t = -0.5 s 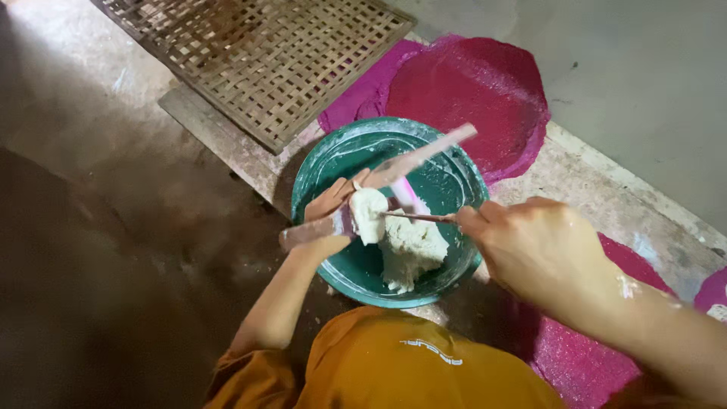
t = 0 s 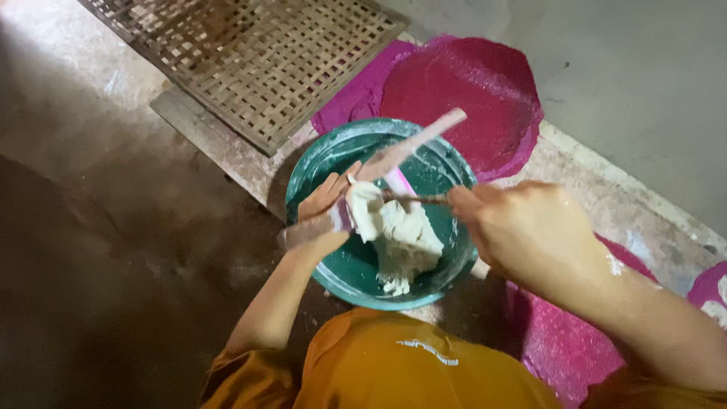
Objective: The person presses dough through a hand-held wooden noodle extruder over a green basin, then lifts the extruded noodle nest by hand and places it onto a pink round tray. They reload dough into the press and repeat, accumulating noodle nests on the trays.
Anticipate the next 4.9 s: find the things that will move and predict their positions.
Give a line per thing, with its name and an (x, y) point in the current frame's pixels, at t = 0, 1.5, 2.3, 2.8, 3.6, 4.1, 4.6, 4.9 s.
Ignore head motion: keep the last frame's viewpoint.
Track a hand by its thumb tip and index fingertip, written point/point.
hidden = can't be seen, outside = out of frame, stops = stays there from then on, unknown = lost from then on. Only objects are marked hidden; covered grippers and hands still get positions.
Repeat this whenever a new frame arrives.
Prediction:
wooden noodle press: (361, 187) (336, 157) (548, 359) (644, 389) (605, 383) (618, 373) (597, 356) (618, 350)
thin wooden spatula: (415, 199) (383, 222) (401, 276) stops
left hand: (379, 216)/(375, 175) (352, 171)/(322, 134) (528, 384)/(537, 352) outside/(663, 342) (558, 272)/(566, 287) (574, 267)/(584, 282) (536, 298)/(541, 328) (536, 358)/(552, 316)
right hand: (472, 220)/(470, 210) (413, 247)/(398, 226) outside outside outside outside (639, 407)/outside (657, 407)/outside

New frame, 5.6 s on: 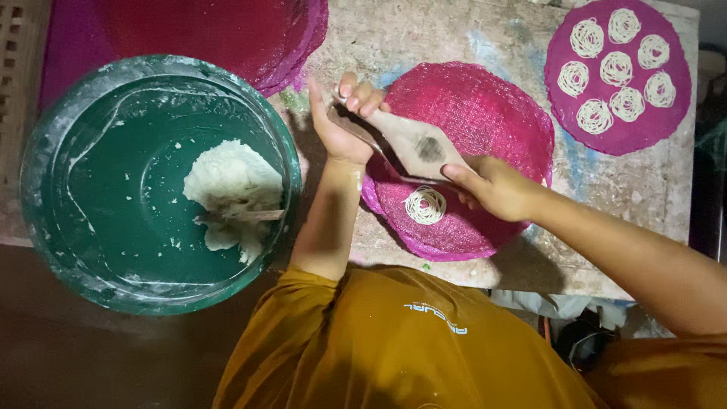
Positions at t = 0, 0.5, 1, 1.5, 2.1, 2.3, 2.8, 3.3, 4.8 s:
wooden noodle press: (411, 144) (415, 143) (428, 124) (449, 102) (409, 93) (421, 76) (424, 67) (449, 39) (341, 330)
left hand: (311, 82)/(342, 100) (310, 87)/(344, 104) (368, 93)/(407, 110) (373, 133)/(368, 102) (320, 37)/(347, 56) (328, 26)/(355, 44) (336, 18)/(367, 24) (380, 57)/(396, 61) (319, 353)/(352, 316)
right hand: (451, 164)/(461, 190) (451, 163)/(466, 192) (468, 145)/(481, 168) (487, 129)/(484, 157) (448, 105)/(458, 127) (458, 92)/(473, 110) (465, 85)/(482, 105) (483, 64)/(489, 99) (400, 333)/(389, 256)

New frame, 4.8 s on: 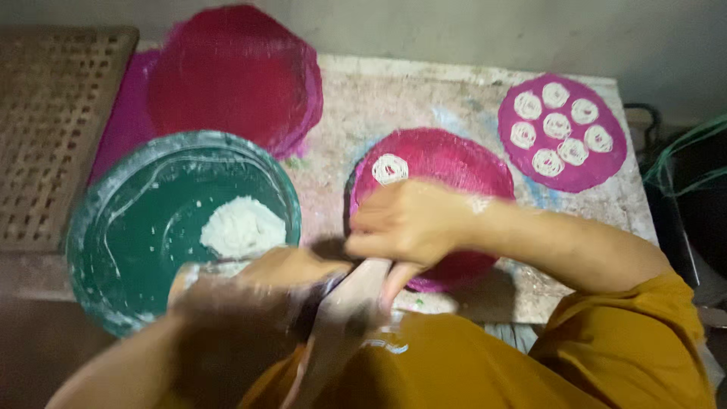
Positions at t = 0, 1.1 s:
wooden noodle press: (338, 312) (160, 222)
left hand: (321, 337)/(349, 310) (190, 245)/(190, 240)
right hand: (386, 305)/(373, 246) (180, 214)/(151, 188)

